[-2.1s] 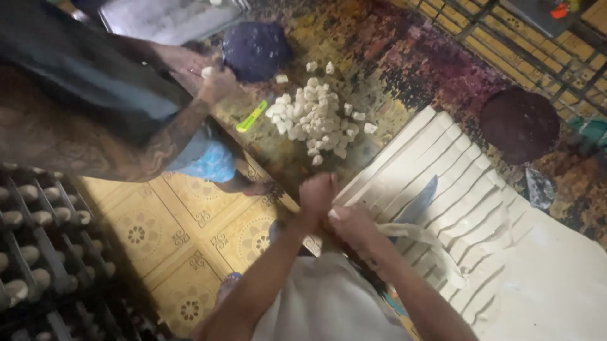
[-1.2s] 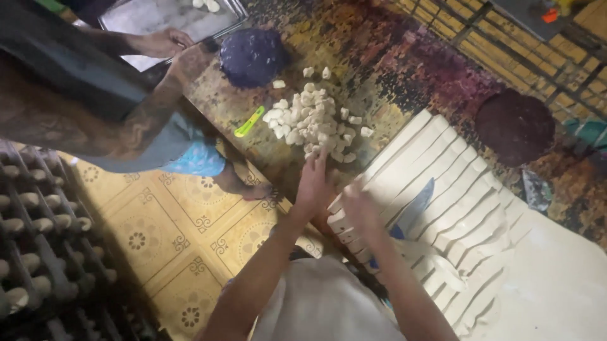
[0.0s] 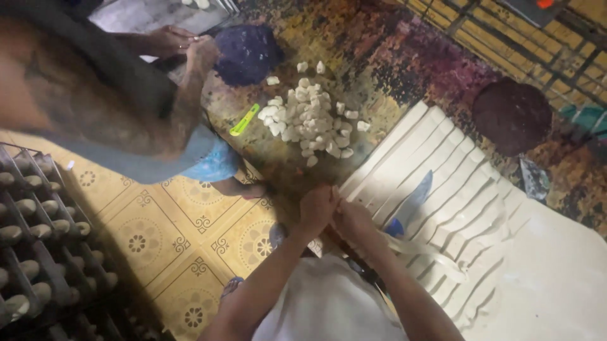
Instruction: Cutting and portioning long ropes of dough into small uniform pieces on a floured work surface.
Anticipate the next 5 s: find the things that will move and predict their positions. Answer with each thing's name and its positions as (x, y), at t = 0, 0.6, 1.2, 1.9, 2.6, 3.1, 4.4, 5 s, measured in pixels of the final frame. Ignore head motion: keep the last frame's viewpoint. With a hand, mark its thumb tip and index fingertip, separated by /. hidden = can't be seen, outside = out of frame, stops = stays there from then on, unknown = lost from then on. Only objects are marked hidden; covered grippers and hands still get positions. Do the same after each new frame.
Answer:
long dough strip: (414, 248) (415, 252) (415, 258) (411, 259) (416, 250) (405, 248) (395, 234) (395, 236)
left hand: (335, 192)/(329, 201) (346, 196)/(339, 212) (348, 206)/(342, 209) (350, 200)/(345, 210) (344, 206)/(346, 187) (334, 171)/(330, 182) (348, 192)/(338, 203) (329, 159)/(326, 164)
right hand: (335, 206)/(338, 212) (341, 217)/(345, 204) (347, 211)/(344, 201) (340, 213)/(345, 211) (346, 185)/(345, 194) (344, 225)/(338, 220) (336, 207)/(343, 202) (357, 183)/(355, 189)

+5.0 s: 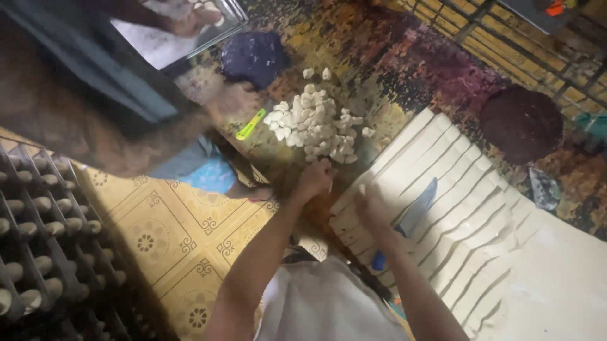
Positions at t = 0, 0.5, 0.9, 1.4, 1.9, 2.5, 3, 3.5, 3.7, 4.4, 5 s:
long dough strip: (396, 241) (394, 233) (389, 237) (391, 237) (367, 184) (353, 215) (349, 218) (331, 205) hidden hidden hidden
left hand: (331, 163)/(329, 167) (353, 198)/(347, 210) (347, 175)/(339, 169) (354, 195)/(347, 204) (354, 181)/(347, 163) (353, 185)/(349, 185) (351, 199)/(345, 207) (344, 168)/(333, 156) (352, 204)/(350, 184) (342, 163)/(331, 155) (351, 198)/(342, 205)
right hand: (359, 187)/(357, 192) (342, 224)/(353, 204) (346, 216)/(349, 215) (346, 213)/(353, 211) (359, 192)/(368, 174) (354, 232)/(349, 227) (351, 222)/(350, 208) (336, 215)/(341, 213) (347, 200)/(350, 199) (343, 204)/(351, 201) (348, 215)/(351, 215)

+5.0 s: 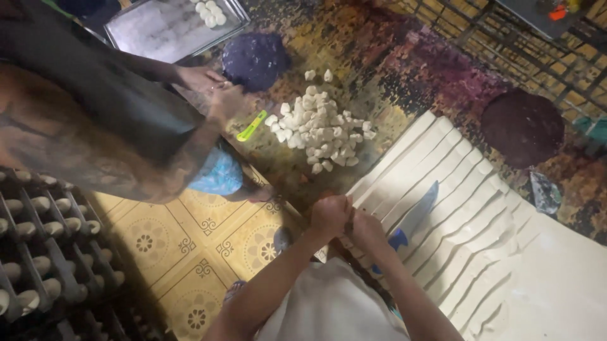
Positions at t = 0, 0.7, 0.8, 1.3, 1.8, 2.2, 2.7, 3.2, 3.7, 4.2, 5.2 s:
long dough strip: (386, 158) (386, 158) (386, 158) (386, 158) (386, 158) (386, 158) (386, 158) (386, 158) (392, 170) (405, 151) (304, 208)
left hand: (350, 202)/(341, 210) (349, 203)/(343, 215) (347, 204)/(340, 212) (346, 192)/(342, 180) (349, 210)/(341, 220) (344, 168)/(332, 154) (335, 220)/(341, 218) (390, 160)/(397, 151) (454, 119)/(454, 111) (405, 121)/(400, 121) (284, 203)/(270, 195)
right hand: (347, 220)/(350, 220) (340, 229)/(348, 218) (341, 223)/(347, 222) (349, 208)/(360, 194) (346, 235)/(352, 228) (316, 258)/(329, 264) (377, 247)/(367, 248) (394, 229)/(393, 230) (370, 210)/(373, 207) (376, 167)/(378, 168) (327, 223)/(325, 215)

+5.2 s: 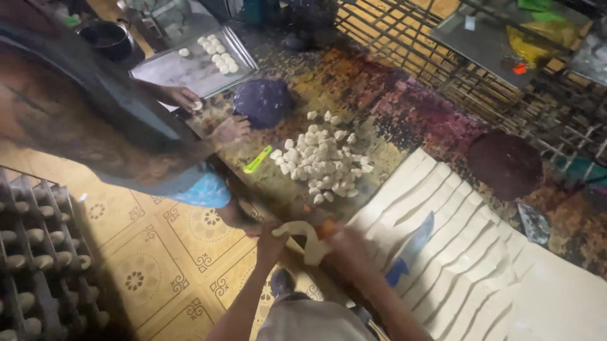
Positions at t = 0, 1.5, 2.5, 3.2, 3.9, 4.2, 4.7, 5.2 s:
long dough strip: (309, 237) (448, 289) (431, 227) (434, 230) (435, 230) (434, 227) (435, 231) (436, 232)
left hand: (291, 232)/(277, 224) (314, 224)/(317, 231) (313, 216)/(314, 226) (316, 225)/(316, 242) (326, 230)/(324, 247) (316, 213)/(308, 218) (327, 228)/(323, 242) (331, 229)/(322, 216)
right hand: (333, 249)/(331, 241) (546, 306)/(552, 291) (319, 265)/(320, 263) (309, 254)/(315, 245) (317, 248)/(324, 242) (307, 260)/(316, 257) (321, 241)/(326, 243) (331, 219)/(329, 220)

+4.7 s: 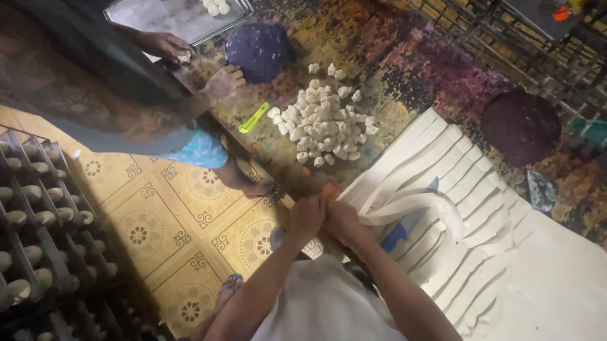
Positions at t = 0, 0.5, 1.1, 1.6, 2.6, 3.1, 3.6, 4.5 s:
long dough strip: (438, 203) (439, 205) (436, 204) (436, 206) (439, 206) (437, 214) (435, 218) (433, 219)
left hand: (325, 198)/(321, 212) (329, 199)/(320, 185) (316, 169)/(308, 171) (329, 194)/(323, 207) (333, 195)/(327, 205) (334, 199)/(332, 214) (331, 171)/(322, 159) (343, 190)/(336, 169)
right hand: (318, 212)/(324, 213) (329, 192)/(328, 190) (318, 226)/(322, 221) (329, 217)/(331, 218) (322, 228)/(330, 224) (336, 222)/(340, 217) (325, 213)/(331, 211) (346, 192)/(351, 186)

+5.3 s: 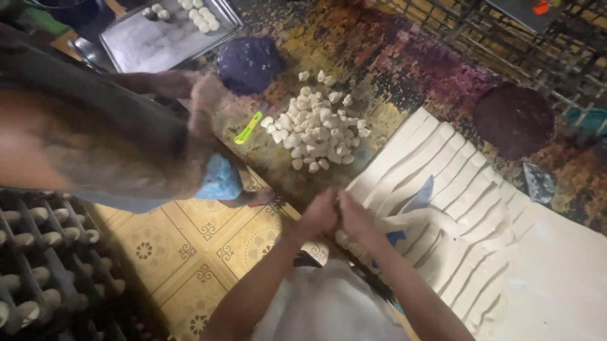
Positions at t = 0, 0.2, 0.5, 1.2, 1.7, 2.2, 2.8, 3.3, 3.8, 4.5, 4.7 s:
long dough strip: (421, 216) (418, 213) (418, 216) (416, 219) (418, 221) (410, 229) (407, 220) (412, 235) (410, 232) (404, 238) (400, 236)
left hand: (342, 201)/(340, 188) (338, 202)/(330, 210) (330, 176)/(322, 186) (329, 187)/(324, 200) (339, 207)/(335, 220) (341, 183)/(330, 169) (338, 178)/(327, 174) (340, 202)/(332, 206) (344, 195)/(342, 186) (345, 184)/(334, 169) (344, 209)/(341, 210)
right hand: (340, 192)/(340, 190) (334, 222)/(336, 200) (328, 225)/(332, 224) (328, 230)/(333, 229) (343, 226)/(341, 216) (332, 220)/(336, 214) (324, 227)/(332, 230) (333, 211)/(333, 216) (336, 213)/(337, 206) (341, 193)/(344, 203) (342, 226)/(341, 209)

